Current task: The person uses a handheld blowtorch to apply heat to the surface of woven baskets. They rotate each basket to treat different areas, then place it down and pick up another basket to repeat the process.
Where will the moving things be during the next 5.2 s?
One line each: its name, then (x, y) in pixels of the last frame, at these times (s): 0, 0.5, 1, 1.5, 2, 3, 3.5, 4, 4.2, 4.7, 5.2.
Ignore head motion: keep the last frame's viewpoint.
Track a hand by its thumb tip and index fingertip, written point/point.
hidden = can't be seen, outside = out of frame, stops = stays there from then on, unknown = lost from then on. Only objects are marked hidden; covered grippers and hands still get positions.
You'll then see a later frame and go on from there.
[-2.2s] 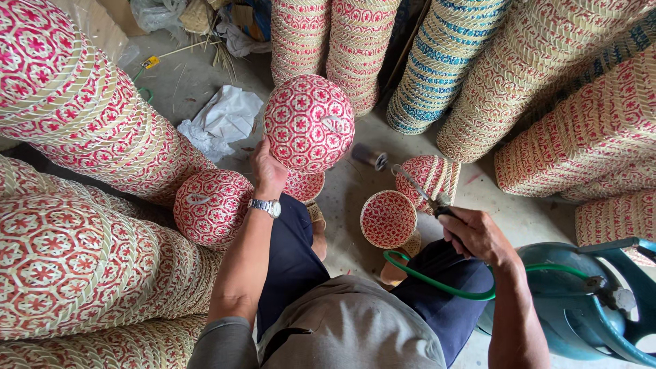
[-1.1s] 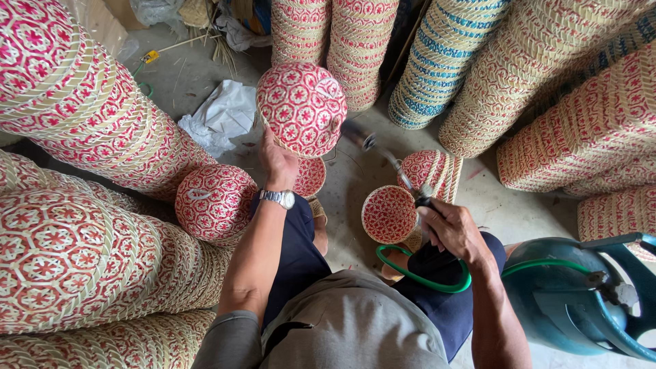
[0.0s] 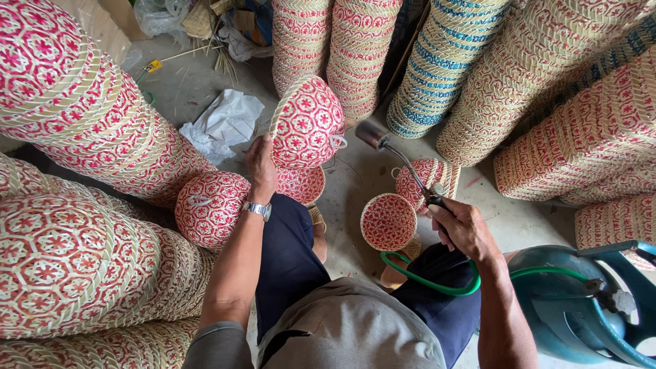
blowtorch with green hose: (418, 179) (428, 172) (416, 167) (422, 176) (429, 171) (420, 154) (422, 154) (422, 159) (425, 158) (418, 155) (406, 148)
red patterned woven dome basket: (308, 122) (314, 140) (315, 132) (308, 125) (305, 117) (215, 189) (216, 191) (209, 200) stops
red patterned woven dome basket: (300, 181) (300, 181) (300, 181) (300, 181) (300, 181) (300, 181) (300, 181) (300, 181) (300, 181) (293, 158) (292, 167)
left hand: (265, 139)/(275, 140) (264, 137)/(277, 145) (287, 145)/(297, 143) (271, 141)/(280, 134) (268, 134)/(264, 127) (212, 214)/(189, 226) (213, 177)/(207, 171) (223, 191)/(184, 171) (228, 187)/(182, 167) (289, 162)/(276, 152) (286, 177)/(257, 171)
right hand: (432, 206)/(434, 226) (445, 196)/(448, 216) (432, 191)/(433, 212) (437, 198)/(440, 218) (433, 186)/(436, 204) (436, 190)/(430, 195) (439, 192)/(434, 194) (437, 193)/(433, 204) (437, 189)/(432, 200) (423, 182)/(422, 191) (411, 174)/(411, 185)

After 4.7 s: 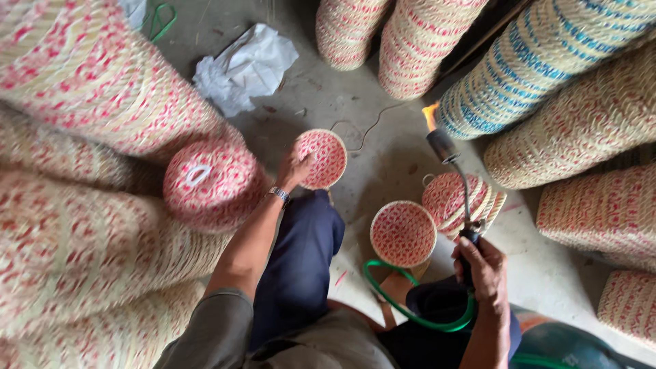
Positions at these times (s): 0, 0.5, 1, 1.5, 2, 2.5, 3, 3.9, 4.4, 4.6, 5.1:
blowtorch with green hose: (466, 205) (451, 184) (438, 180) (434, 198) (441, 227) (462, 234) (453, 216) (428, 213) (480, 206) (502, 201) (494, 209)
red patterned woven dome basket: (319, 158) (311, 164) (318, 144) (343, 90) (343, 105) (357, 128) (378, 158) (380, 153) (399, 189) (408, 214) (399, 233)
left hand: (312, 155)/(301, 139) (303, 163)/(274, 147) (306, 157)/(302, 153) (325, 131)/(321, 118) (325, 158)/(318, 143) (329, 171)/(321, 150) (340, 187)/(341, 169) (351, 193)/(345, 172) (377, 235)/(379, 222) (358, 221)/(347, 192) (354, 214)/(361, 205)
right hand: (463, 240)/(458, 246) (449, 220)/(445, 231) (436, 218)/(433, 224) (432, 239)/(431, 250) (438, 273)/(438, 284) (459, 276)/(458, 289) (452, 260)/(451, 263) (426, 262)/(431, 259) (432, 238)/(442, 244) (458, 240)/(468, 242) (471, 246)/(475, 254)

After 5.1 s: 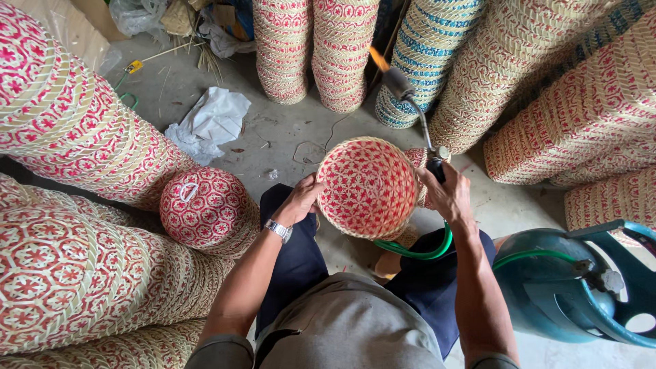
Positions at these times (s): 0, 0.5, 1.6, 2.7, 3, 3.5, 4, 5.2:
blowtorch with green hose: (426, 134) (361, 176) (368, 192) (391, 172) (380, 172) (403, 176) (411, 164) (401, 171)
red patterned woven dome basket: (367, 188) (337, 141) (290, 120) (293, 125) (305, 129) (295, 115) (313, 118) (337, 142)
left hand: (325, 183)/(330, 177) (313, 176)/(300, 158) (287, 164)/(261, 153) (290, 167)/(274, 162) (294, 170)/(275, 162) (283, 152)/(271, 145) (289, 150)/(276, 138) (307, 161)/(304, 149)
right hand: (420, 170)/(429, 177) (378, 209)/(384, 203) (385, 223)/(392, 212) (404, 206)/(414, 200) (392, 202)/(401, 199) (419, 209)/(418, 210) (422, 193)/(424, 202) (407, 200)/(419, 201)

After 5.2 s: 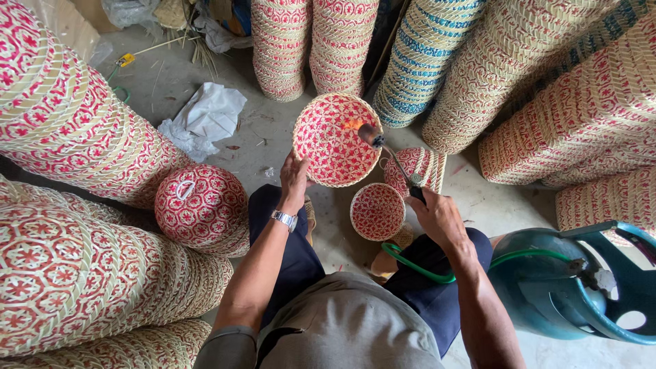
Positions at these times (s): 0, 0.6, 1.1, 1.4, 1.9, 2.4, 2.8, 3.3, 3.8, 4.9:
blowtorch with green hose: (402, 170) (429, 136) (425, 143) (417, 140) (412, 179) (411, 178) (417, 174) (415, 169) (411, 176) (410, 175)
red patterned woven dome basket: (337, 139) (352, 164) (365, 174) (357, 162) (317, 154) (306, 136) (303, 135) (288, 130) (284, 113) (296, 119)
left hand: (307, 158)/(304, 146) (309, 167)/(315, 164) (363, 223)/(358, 189) (358, 201)/(356, 199) (289, 150)/(287, 139) (285, 144)/(281, 144) (273, 141)/(274, 149) (234, 137)/(248, 123) (234, 132)/(252, 115) (256, 124)/(262, 128)
right hand: (408, 199)/(419, 200) (415, 174)/(426, 181) (410, 175)/(414, 184) (411, 172)/(411, 182) (428, 212)/(437, 226) (426, 212)/(434, 224) (432, 207)/(439, 222) (432, 204)/(440, 217) (425, 211)/(430, 222) (426, 203)/(432, 217)

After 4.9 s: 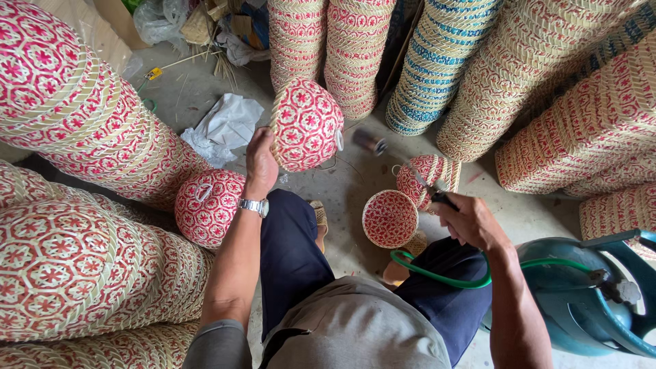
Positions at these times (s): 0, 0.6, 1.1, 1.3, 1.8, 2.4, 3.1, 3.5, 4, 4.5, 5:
blowtorch with green hose: (418, 178) (394, 187) (434, 167) (418, 148) (458, 150) (429, 147) (426, 151) (429, 156) (445, 146) (432, 140) (441, 135)
red patterned woven dome basket: (306, 125) (308, 128) (320, 130) (326, 137) (235, 121) (212, 181) (211, 184) (212, 185) (201, 201) stops
red patterned woven dome basket: (390, 218) (390, 218) (390, 218) (390, 218) (390, 218) (390, 218) (390, 218) (390, 218) (390, 218) (382, 206) (369, 212)
left hand: (268, 131)/(274, 134) (276, 132)/(282, 127) (277, 132)/(286, 129) (297, 137)/(304, 135) (184, 158)/(187, 139) (177, 227)/(180, 215) (223, 176)/(205, 162) (203, 174)/(192, 170) (341, 187)/(338, 168) (392, 214)/(402, 200) (381, 211)/(385, 208)
right hand: (434, 206)/(441, 220) (412, 217)/(418, 218) (445, 192)/(451, 209) (434, 180)/(441, 190) (464, 189)/(463, 200) (441, 188)/(442, 201) (436, 193)/(438, 206) (438, 194)/(438, 206) (449, 181)/(448, 189) (435, 170)/(433, 172) (443, 164)/(439, 164)

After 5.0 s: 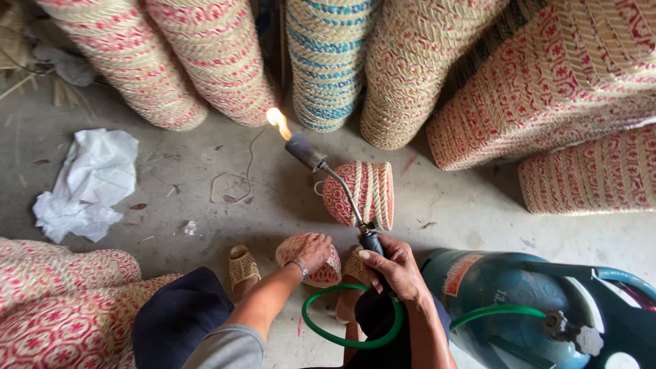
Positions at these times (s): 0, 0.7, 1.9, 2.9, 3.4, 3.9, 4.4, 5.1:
blowtorch with green hose: (354, 206) (269, 290) (267, 326) (207, 324) (261, 344) (304, 340) (309, 305) (318, 218)
red patterned woven dome basket: (309, 258) (205, 233) (114, 296) (149, 285) (141, 291) (130, 287) (187, 265) (297, 301)
left hand: (322, 254)/(326, 246) (189, 272)/(182, 248) (123, 330)/(73, 302) (165, 325)/(132, 302) (105, 315)/(75, 298) (97, 310)/(82, 289) (197, 302)/(200, 285) outside/(192, 305)
right hand: (363, 253)/(359, 246) (298, 328)/(305, 322) outside/(303, 359) outside/(266, 354) outside outside (315, 357)/(329, 355) (338, 273)/(353, 267)

